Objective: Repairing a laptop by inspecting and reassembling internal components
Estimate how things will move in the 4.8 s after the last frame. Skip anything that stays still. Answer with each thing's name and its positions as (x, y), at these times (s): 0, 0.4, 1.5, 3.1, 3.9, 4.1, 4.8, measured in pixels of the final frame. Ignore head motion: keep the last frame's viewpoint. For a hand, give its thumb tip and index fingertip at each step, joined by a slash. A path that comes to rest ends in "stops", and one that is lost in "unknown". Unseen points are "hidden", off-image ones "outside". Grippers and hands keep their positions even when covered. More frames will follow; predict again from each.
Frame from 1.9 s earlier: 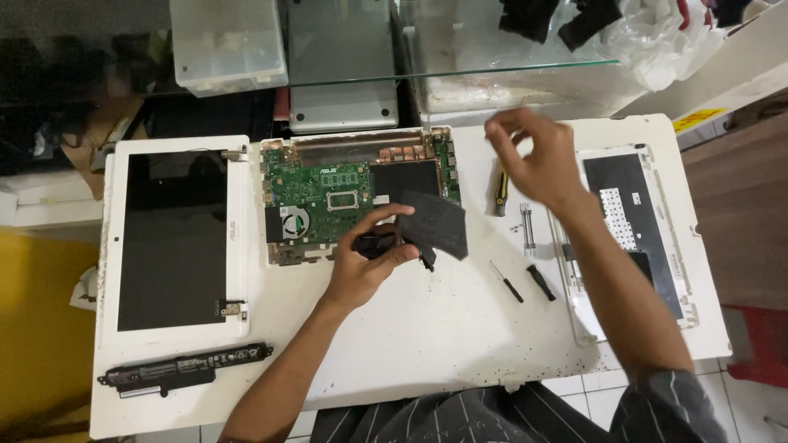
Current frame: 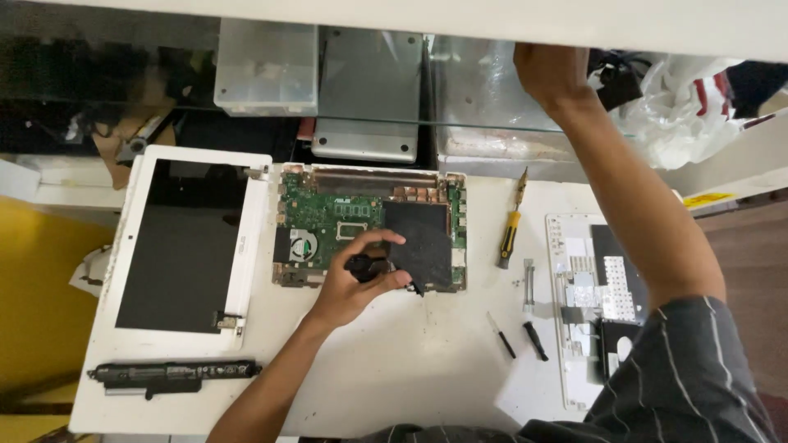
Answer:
dark gray foam sponge: (419, 244) (398, 267) (455, 331) (448, 312) (439, 303) (440, 302) (445, 303)
pair of black wired laptop speakers: (373, 267) (342, 288) (416, 385) (420, 336) (410, 324) stops
left hand: (409, 281)/(400, 240) (389, 301)/(374, 262) (428, 358)/(453, 289) (36, 430)/(21, 424) (10, 411)/(15, 389) (26, 407)/(39, 381) outside
right hand: (523, 6)/(525, 1) (466, 285)/(466, 291) (453, 336)/(447, 311) (451, 332)/(442, 319) (439, 320)/(435, 309) (441, 318)/(436, 307) (446, 318)/(441, 307)

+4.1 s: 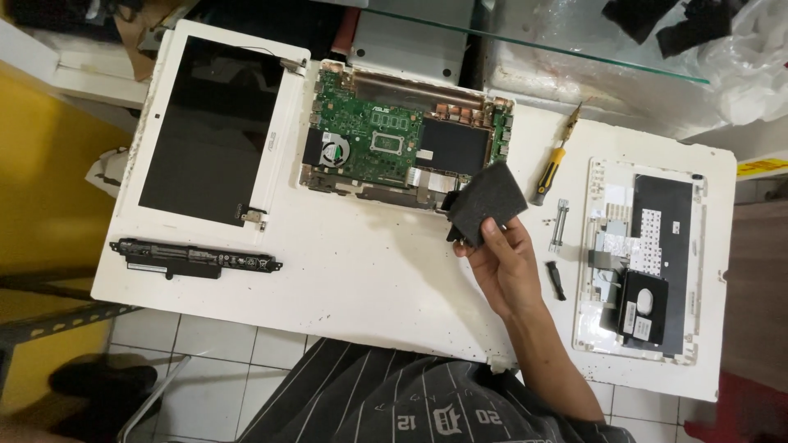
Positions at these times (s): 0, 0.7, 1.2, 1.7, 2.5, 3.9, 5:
dark gray foam sponge: (488, 202) (493, 203) (501, 201) (539, 178) (508, 204) (529, 197) (530, 197)
pair of black wired laptop speakers: (453, 221) (457, 223) (457, 206) (475, 195) (459, 197) (461, 210) (462, 210)
left hand: (48, 267)/(60, 246) outside/(45, 287) (482, 231)/(493, 220) (490, 186)/(501, 185) (482, 213)/(494, 189) (492, 234)/(498, 190) (494, 245)/(501, 184)
right hand: (486, 217)/(482, 207) (492, 218)/(487, 208) (507, 216)/(502, 203) (547, 189)/(540, 183) (525, 191)/(500, 196) (507, 210)/(512, 195) (514, 216)/(518, 202)

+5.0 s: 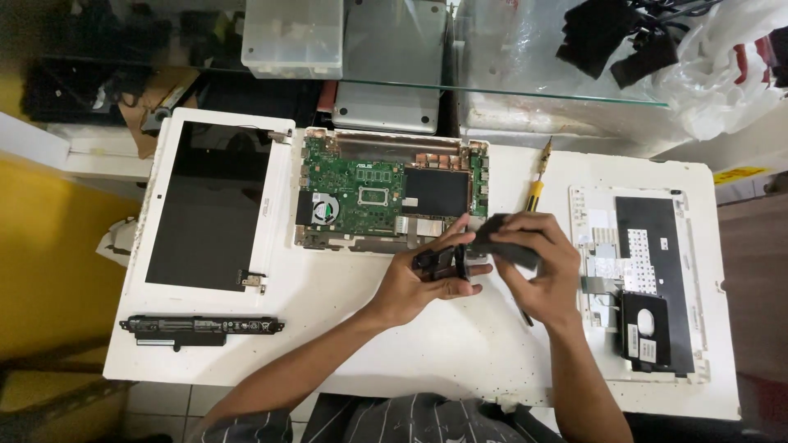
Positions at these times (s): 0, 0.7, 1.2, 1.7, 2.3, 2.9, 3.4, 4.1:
dark gray foam sponge: (502, 244) (498, 245) (501, 239) (510, 243) (497, 264) (495, 247) stops
pair of black wired laptop speakers: (441, 262) (443, 267) (446, 270) (446, 271) (435, 262) (437, 259) (427, 239) (409, 234)
left hand: (475, 293)/(474, 235) (476, 299)/(475, 239) (481, 307)/(480, 241) (477, 300)/(475, 236) (470, 291)/(466, 230) (467, 282)/(466, 226) (452, 251)/(453, 205) (436, 234)/(422, 215)
right hand: (490, 262)/(492, 249) (484, 260)/(483, 252) (492, 239)/(490, 232) (493, 245)/(496, 235) (483, 270)/(487, 256) (485, 255)/(484, 248) (479, 260)/(477, 254) (462, 267)/(464, 259)

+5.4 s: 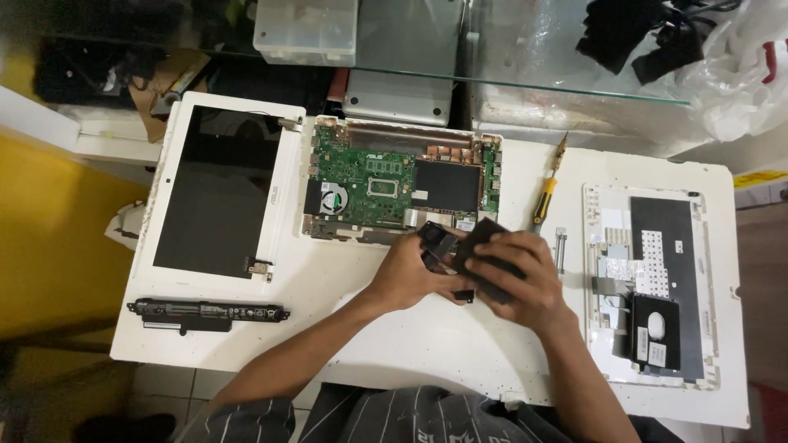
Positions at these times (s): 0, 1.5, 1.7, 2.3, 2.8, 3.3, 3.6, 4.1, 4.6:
dark gray foam sponge: (485, 256) (494, 256) (521, 237) (489, 257) (491, 260) (490, 262) (506, 236) (524, 223) (504, 249)
pair of black wired laptop speakers: (441, 251) (442, 256) (453, 263) (438, 250) (439, 251) (440, 260) (448, 266) (442, 263) (442, 251)
left hand: (471, 280)/(466, 240) (472, 296)/(459, 257) (474, 298)/(461, 259) (470, 295)/(455, 257) (471, 294)/(456, 258) (471, 303)/(453, 264) (469, 305)/(451, 266) (466, 297)/(452, 251) (472, 279)/(462, 239)
right hand: (472, 272)/(467, 266) (489, 264)/(478, 268) (506, 252)/(492, 253) (490, 266)/(474, 271) (495, 273)/(479, 264) (495, 275)/(475, 274) (494, 272)/(478, 267) (512, 232)/(496, 237) (493, 258)/(484, 257)

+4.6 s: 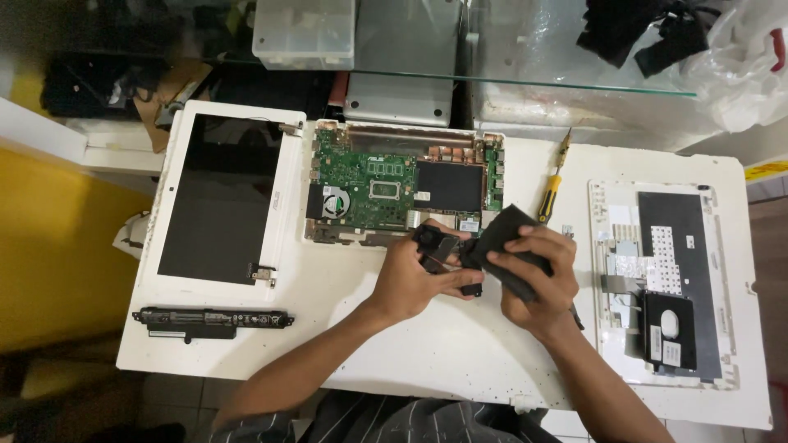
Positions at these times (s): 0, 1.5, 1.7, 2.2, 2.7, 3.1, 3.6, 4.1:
dark gray foam sponge: (510, 249) (513, 244) (517, 231) (521, 219) (494, 238) (510, 209) (502, 243) (497, 247)
pair of black wired laptop speakers: (447, 252) (448, 251) (452, 252) (444, 244) (440, 247) stops
left hand: (478, 280)/(467, 240) (480, 288)/(468, 241) (480, 289)/(469, 244) (476, 281)/(466, 236) (472, 281)/(461, 243) (472, 274)/(461, 232) (471, 269)/(457, 224) (473, 269)/(456, 227)
right hand: (499, 258)/(489, 258) (504, 266)/(493, 257) (500, 260)/(491, 249) (496, 249)/(487, 238) (486, 256)/(479, 243) (487, 248)/(482, 235) (484, 252)/(481, 245) (479, 249)/(482, 240)

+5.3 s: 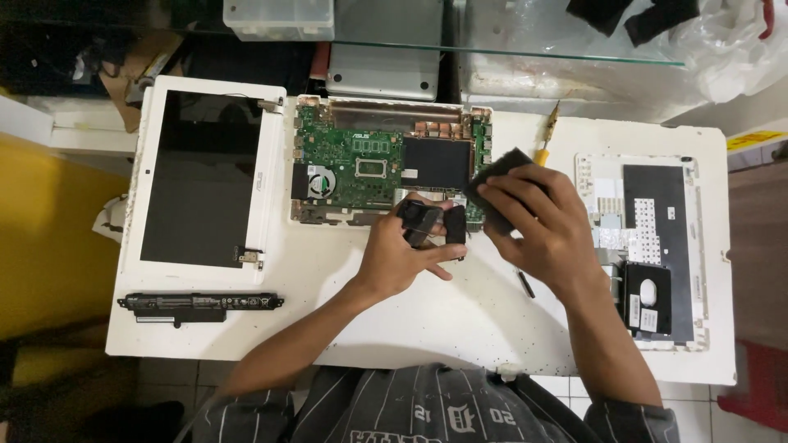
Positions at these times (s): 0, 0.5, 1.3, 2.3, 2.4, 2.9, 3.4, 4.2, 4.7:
dark gray foam sponge: (499, 188) (488, 229) (510, 210) (521, 196) (526, 206) (519, 205) (516, 214) (525, 200) (500, 218)
pair of black wired laptop speakers: (432, 223) (437, 223) (440, 214) (447, 223) (446, 226) (451, 234) (442, 230) stops
left hand: (465, 254)/(450, 210) (471, 257)/(459, 216) (463, 250)/(461, 205) (465, 261)/(472, 214) (467, 262)/(472, 215) (467, 262)/(474, 219) (461, 260)/(468, 219) (458, 254)/(466, 215) (458, 251)/(462, 211)
right hand: (473, 230)/(477, 213) (483, 249)/(476, 240) (500, 229)/(489, 213) (506, 220)/(488, 229) (511, 222)/(490, 232) (503, 228)/(486, 233) (507, 223)/(490, 231) (506, 218)/(491, 219) (492, 233)/(476, 235)

